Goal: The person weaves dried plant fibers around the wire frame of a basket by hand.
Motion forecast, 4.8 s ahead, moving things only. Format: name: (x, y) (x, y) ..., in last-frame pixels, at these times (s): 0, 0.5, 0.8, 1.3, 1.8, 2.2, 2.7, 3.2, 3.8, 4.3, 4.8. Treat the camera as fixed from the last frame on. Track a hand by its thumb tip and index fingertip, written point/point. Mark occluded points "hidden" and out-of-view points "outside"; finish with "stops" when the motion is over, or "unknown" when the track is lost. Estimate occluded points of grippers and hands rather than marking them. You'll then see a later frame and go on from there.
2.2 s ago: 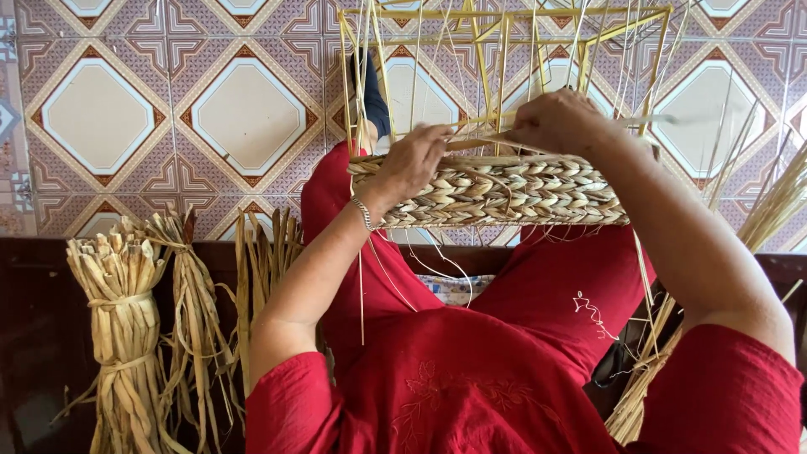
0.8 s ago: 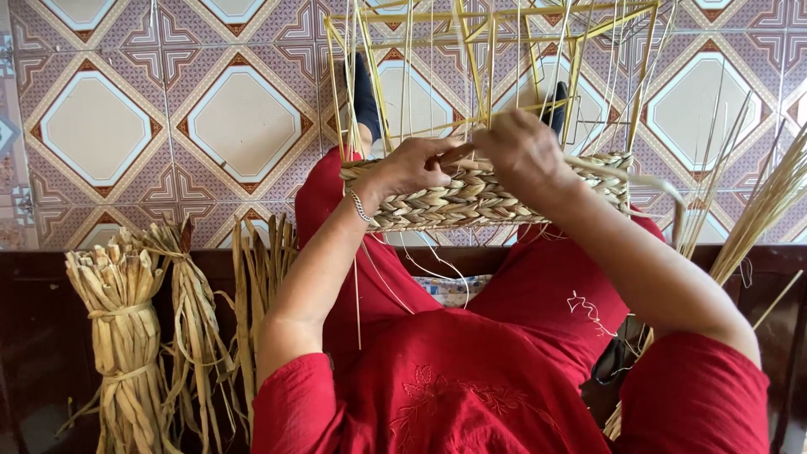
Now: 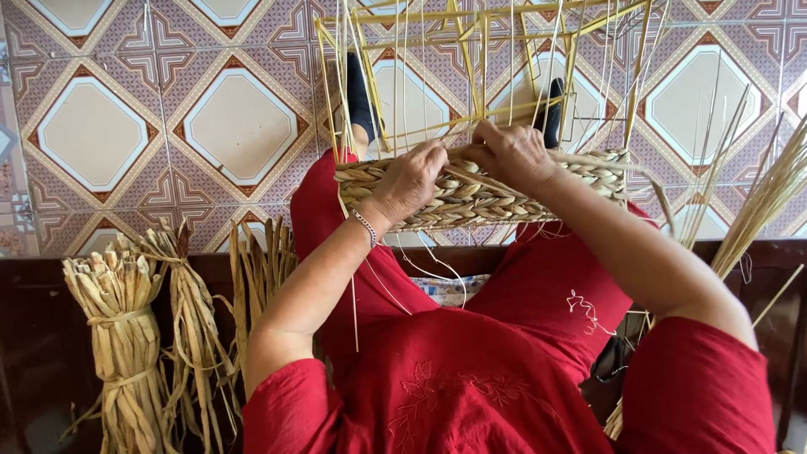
dried plant fiber strand: (574, 159) (550, 200) (545, 181) (584, 160) (548, 186) (544, 181) (529, 184) (519, 173) (523, 180) (557, 200) (565, 196)
long dried plant fiber strand: hidden hidden hidden hidden hidden hidden hidden hidden (260, 323) (412, 197) (561, 154)
left hand: (429, 160)/(442, 157) (437, 131)/(441, 115) (432, 126)/(441, 89) (450, 158)/(466, 143) (474, 161)/(461, 159) (454, 160)/(458, 157) (456, 116)/(449, 114) (287, 186)/(284, 184) (245, 259)/(237, 264) (413, 197)/(409, 195) (447, 137)/(441, 117)
right hand: (463, 148)/(483, 141) (540, 178)/(540, 189) (536, 176)/(542, 155) (493, 167)/(493, 170) (493, 147)/(498, 155) (477, 144)/(494, 149) (506, 161)/(514, 165) (510, 160)/(517, 157) (509, 160)/(520, 160) (458, 185)/(453, 173) (756, 64)/(747, 50)

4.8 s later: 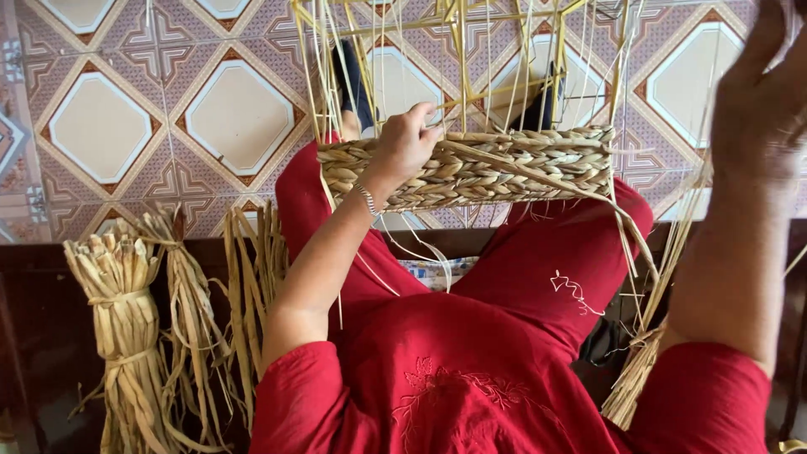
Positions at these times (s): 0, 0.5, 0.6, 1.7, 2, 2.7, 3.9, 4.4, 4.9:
dried plant fiber strand: (561, 185) (571, 177) (573, 174) (569, 152) (527, 187) (527, 192) (533, 197) hidden hidden
long dried plant fiber strand: (555, 143) (377, 236) (390, 272) (478, 46) (462, 41) (474, 70) (629, 142) (641, 158) (559, 122)
left hand: (440, 127)/(434, 108) (441, 133)/(444, 128) (439, 141)/(434, 150) (448, 114)/(445, 97) (457, 126)/(459, 115) (465, 121)/(450, 140) (476, 126)/(462, 129) (462, 154)/(483, 132) (500, 143)/(472, 152)
right hand: (756, 43)/(746, 29) (465, 131)/(472, 129) (457, 137)/(472, 135) (472, 87)/(471, 92) (468, 107)/(461, 111) (522, 115)/(514, 119) (571, 154)/(572, 154) (537, 121)/(533, 124) (537, 122)/(537, 134)

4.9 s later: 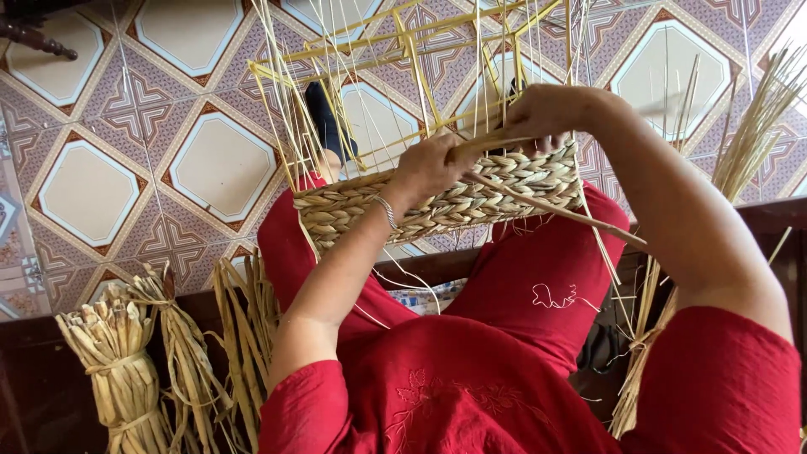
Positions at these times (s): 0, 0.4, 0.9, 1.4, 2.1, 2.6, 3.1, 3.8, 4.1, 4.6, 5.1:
partly woven basket with yellow wire frame: (434, 169) (430, 168) (436, 166) (429, 168) (433, 166) (432, 167) (429, 170) (428, 175) (431, 178) (424, 178) (418, 180)
long dried plant fiber strand: (530, 132) (556, 153) (548, 171) (560, 174) (579, 197) (614, 131) (588, 177) (633, 122) (608, 151) (572, 223) (585, 91)
left hand: (476, 159)/(451, 170) (447, 149)/(447, 147) (444, 131)/(438, 133) (454, 137)/(464, 141) (464, 146)/(475, 136) (455, 147)/(459, 129) (467, 135)/(472, 138) (504, 162)/(473, 167) (475, 149)/(479, 150) (467, 129)/(465, 125) (469, 154)/(478, 148)
right hand: (508, 135)/(510, 146) (467, 150)/(473, 148) (474, 157)/(480, 146) (486, 158)/(470, 150) (476, 133)/(470, 136) (475, 148)/(499, 140) (502, 177)/(514, 162) (521, 133)/(525, 139) (499, 150)/(508, 150) (507, 163)/(509, 147) (500, 137)/(507, 132)

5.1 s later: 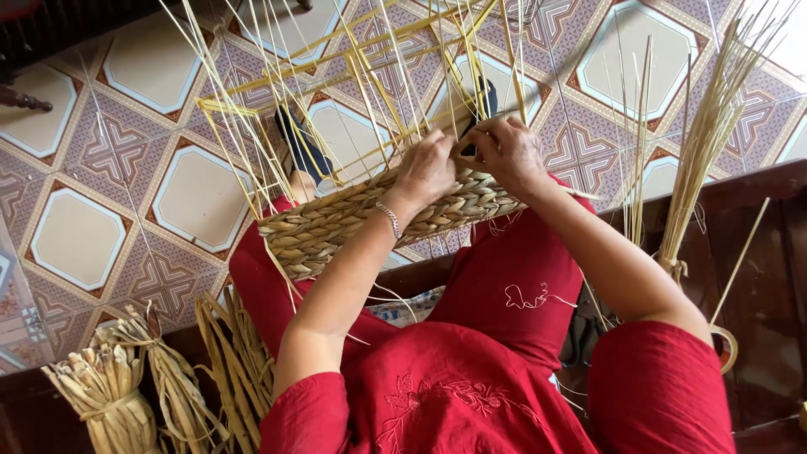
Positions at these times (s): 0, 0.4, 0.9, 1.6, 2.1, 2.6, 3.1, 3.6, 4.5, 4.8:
long dried plant fiber strand: (549, 86) (426, 64) (585, 76) (580, 130) (572, 101) (569, 69) (612, 120) (593, 114) (605, 80) (505, 69)
left hand: (444, 159)/(452, 152) (442, 137)/(426, 128) (454, 150)/(451, 147) (445, 134)/(454, 138) (470, 176)/(460, 166) (474, 148)/(471, 118) (469, 152)/(461, 154) (461, 171)/(462, 159) (487, 168)/(483, 160) (470, 150)/(473, 145)
right hand: (470, 140)/(477, 134) (460, 146)/(454, 125) (477, 140)/(486, 140) (490, 176)/(501, 162) (478, 132)/(486, 133) (499, 103)/(533, 86) (500, 123)/(496, 120) (465, 139)/(490, 136) (511, 108)/(519, 121) (498, 116)/(513, 107)

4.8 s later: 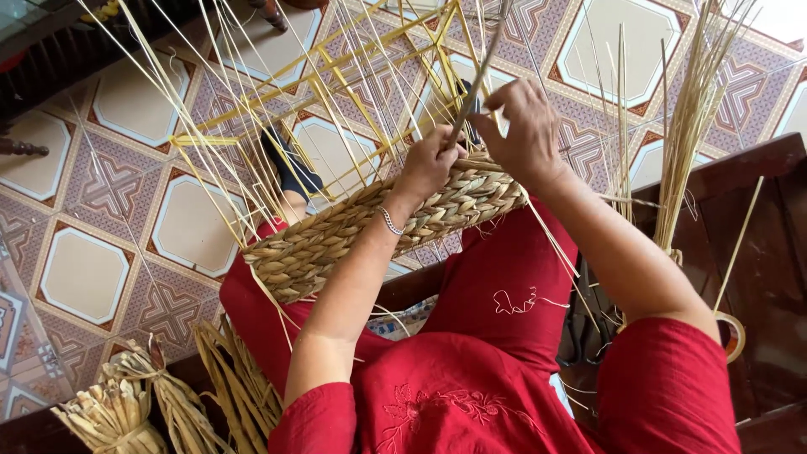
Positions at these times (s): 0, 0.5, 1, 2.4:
partly woven basket with yellow wire frame: (376, 203) (375, 203) (378, 199) (385, 173)
long dried plant fiber strand: (483, 69) (554, 165) (577, 102) hidden
left hand: (455, 153)/(458, 148) (466, 140)/(459, 139) (456, 154)/(460, 146) (249, 191)/(260, 189)
right hand: (478, 117)/(493, 107) (471, 139)/(467, 134) (475, 141)/(500, 128) (510, 144)/(524, 147)

